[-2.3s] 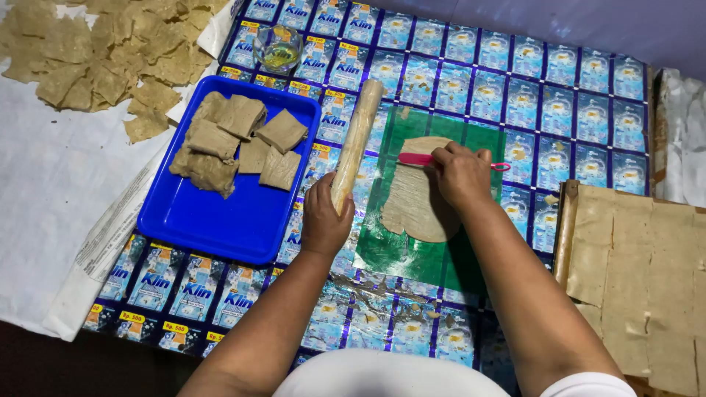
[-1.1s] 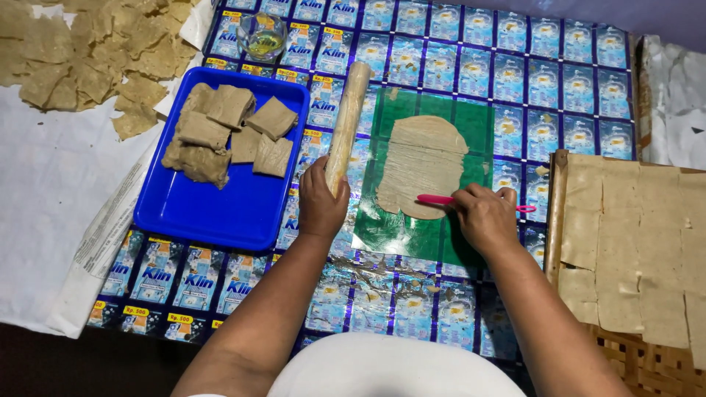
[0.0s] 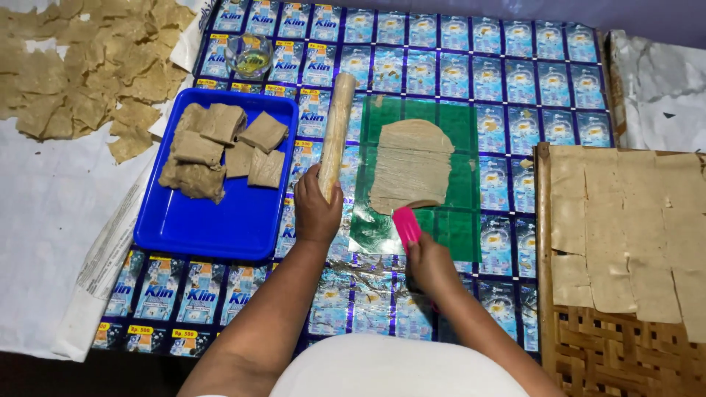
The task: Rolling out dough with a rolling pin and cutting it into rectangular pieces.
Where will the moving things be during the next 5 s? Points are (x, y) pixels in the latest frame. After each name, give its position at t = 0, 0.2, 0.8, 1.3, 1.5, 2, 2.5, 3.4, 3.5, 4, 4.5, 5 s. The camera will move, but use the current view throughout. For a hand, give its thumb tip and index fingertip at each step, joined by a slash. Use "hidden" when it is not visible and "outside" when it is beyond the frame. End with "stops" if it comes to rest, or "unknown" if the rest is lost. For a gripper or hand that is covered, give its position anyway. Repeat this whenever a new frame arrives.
pink plastic spatula: (413, 239) (380, 237) (394, 230) (439, 237) (438, 227) (439, 195) (439, 169) (405, 213) (405, 203) (409, 161) (457, 230) (470, 170)
left hand: (336, 183)/(321, 166) (352, 188)/(338, 169) (366, 207)/(366, 181) (372, 216)/(369, 208) (371, 213)/(362, 211) (366, 208)/(360, 203) (356, 205)/(362, 198) stops
right hand: (411, 245)/(415, 250) (384, 245)/(389, 242) (394, 245)/(399, 241) (434, 245)/(445, 243) (435, 236)/(444, 234) (436, 205)/(446, 203) (438, 176)/(445, 174) (402, 223)/(412, 218) (402, 213)/(412, 210) (406, 172)/(415, 170) (460, 236)/(457, 215) (472, 176)/(459, 163)

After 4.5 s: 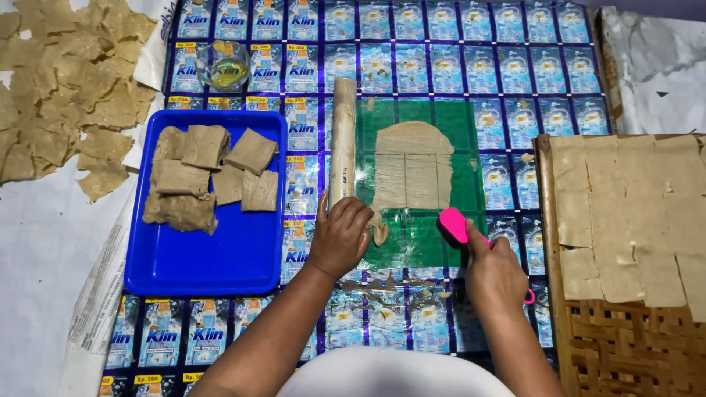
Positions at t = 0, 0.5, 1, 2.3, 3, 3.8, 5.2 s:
pink plastic spatula: (471, 243) (474, 174) (457, 128) (459, 208) (488, 207) (540, 220) (527, 214)
sheet of dough: (413, 167) (408, 160) (392, 147) (413, 143) stops
rectangular dough piece: (421, 181) (421, 181) (421, 181) (406, 197) (497, 238) outside outside
left hand: (364, 225)/(371, 214) (364, 228)/(371, 219) (363, 225)/(370, 217) (365, 181)/(398, 178) (464, 196)/(480, 216) (573, 257)/(559, 223) (539, 261)/(532, 228)
right hand: (475, 249)/(469, 226) (477, 181)/(462, 167) (465, 120)/(465, 127) (470, 229)/(466, 201) (560, 218)/(505, 214) outside outside

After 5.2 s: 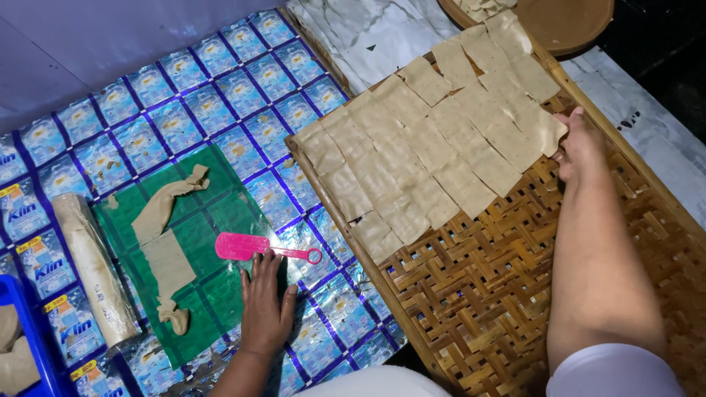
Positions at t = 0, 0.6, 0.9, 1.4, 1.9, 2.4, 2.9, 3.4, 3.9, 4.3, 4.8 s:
rolling pin: (96, 271) (96, 271) (96, 271) (96, 271) (96, 271) (96, 271) (96, 271) (96, 271) (96, 271) (105, 248) (186, 226)
pink plastic spatula: (263, 249) (263, 250) (272, 242) (232, 310) (208, 216) (253, 188) (207, 200) (194, 186) (223, 218) (217, 298) (218, 297)
sheet of dough: (157, 221) (157, 221) (157, 221) (157, 221) (180, 202) (178, 206) (160, 203) (164, 209) (144, 228) (133, 236) (133, 236)
rectangular dough piece: (542, 132) (536, 148) (536, 148) hidden hidden hidden hidden hidden hidden hidden hidden
left hand: (294, 285)/(278, 257) (263, 280)/(265, 252) (223, 300)/(205, 279) (180, 332)/(153, 316) (188, 298)/(161, 278) (164, 238)/(128, 232) (168, 208)/(136, 185) (174, 210)/(157, 199) (145, 252)/(162, 238) (101, 286)/(54, 269) (169, 232)/(158, 208)
right hand: (583, 109)/(555, 118) (400, 191)/(399, 195) (290, 260)/(281, 246) (245, 313)/(234, 307) (219, 219)/(216, 222) (260, 202)/(260, 198) (218, 213)/(213, 203) (210, 185)/(203, 188) (256, 227)/(231, 222) (227, 309)/(217, 294) (192, 189)/(200, 177)

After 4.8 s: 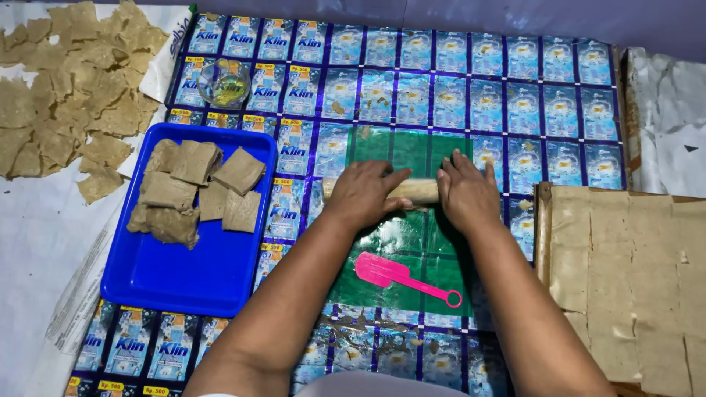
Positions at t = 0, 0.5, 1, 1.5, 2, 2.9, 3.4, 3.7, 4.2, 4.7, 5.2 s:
rolling pin: (397, 191) (395, 193) (398, 184) (394, 218) (396, 197) (396, 231) (394, 204) (392, 212) (387, 245) (390, 242) (392, 203)
left hand: (407, 202)/(407, 173) (403, 180)/(390, 152) (392, 154)/(387, 123) (387, 223)/(381, 193) (392, 171)/(383, 150) (378, 244)/(385, 213) (379, 169)/(373, 143) (377, 185)/(371, 157) (369, 252)/(367, 218) (370, 251)/(366, 219) (376, 171)/(367, 144)
right hand: (440, 173)/(445, 163) (443, 179)/(460, 155) (443, 155)/(456, 124) (430, 229)/(456, 195) (432, 175)/(451, 155) (439, 254)/(440, 216) (430, 174)/(442, 151) (429, 189)/(442, 163) (418, 261)/(445, 227) (423, 260)/(448, 225) (428, 174)/(444, 149)

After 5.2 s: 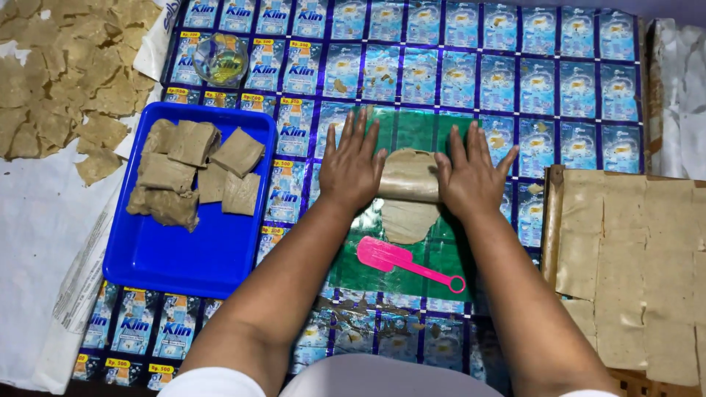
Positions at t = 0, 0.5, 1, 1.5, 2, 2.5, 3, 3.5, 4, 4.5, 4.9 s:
rolling pin: (402, 185) (402, 183) (401, 233) (410, 226) (407, 225) (417, 184) (411, 213) (406, 237) (333, 199) stops
pink plastic spatula: (406, 262) (406, 262) (406, 262) (406, 262) (406, 262) (406, 262) (406, 262) (415, 277) (426, 280) (512, 191) (493, 181)
left hand: (385, 152)/(376, 123) (382, 156)/(372, 125) (370, 246)/(367, 214) (385, 225)/(371, 194) (382, 226)/(372, 190) (389, 130)/(376, 105) (383, 203)/(378, 171) (369, 261)/(362, 233) (334, 250)/(313, 226) stops
right hand: (438, 155)/(456, 129) (438, 157)/(453, 130) (434, 254)/(456, 217) (440, 227)/(463, 194) (435, 230)/(465, 196) (448, 133)/(465, 113) (440, 211)/(456, 177) (416, 295)/(421, 274) (440, 309)/(428, 283) (513, 195)/(508, 200) (495, 189)/(490, 194)

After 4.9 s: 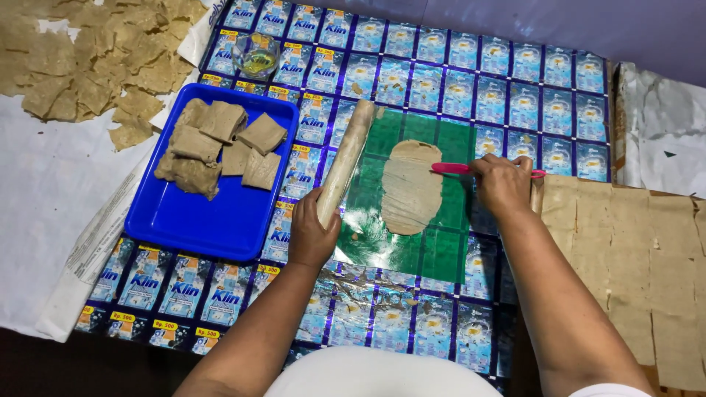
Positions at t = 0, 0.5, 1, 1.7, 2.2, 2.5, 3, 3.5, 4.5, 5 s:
pink plastic spatula: (477, 170) (433, 160) (473, 206) (450, 224) (427, 219) (446, 265) (397, 262) (425, 247) (428, 199) (389, 239)
right hand: (479, 172)/(475, 177) (435, 167)/(430, 166) (475, 216)/(470, 212) (455, 230)/(446, 226) (428, 228)/(428, 221) (438, 267)/(441, 276) (397, 277)/(406, 269) (421, 255)/(430, 256) (426, 203)/(434, 207) (387, 246)/(395, 251)

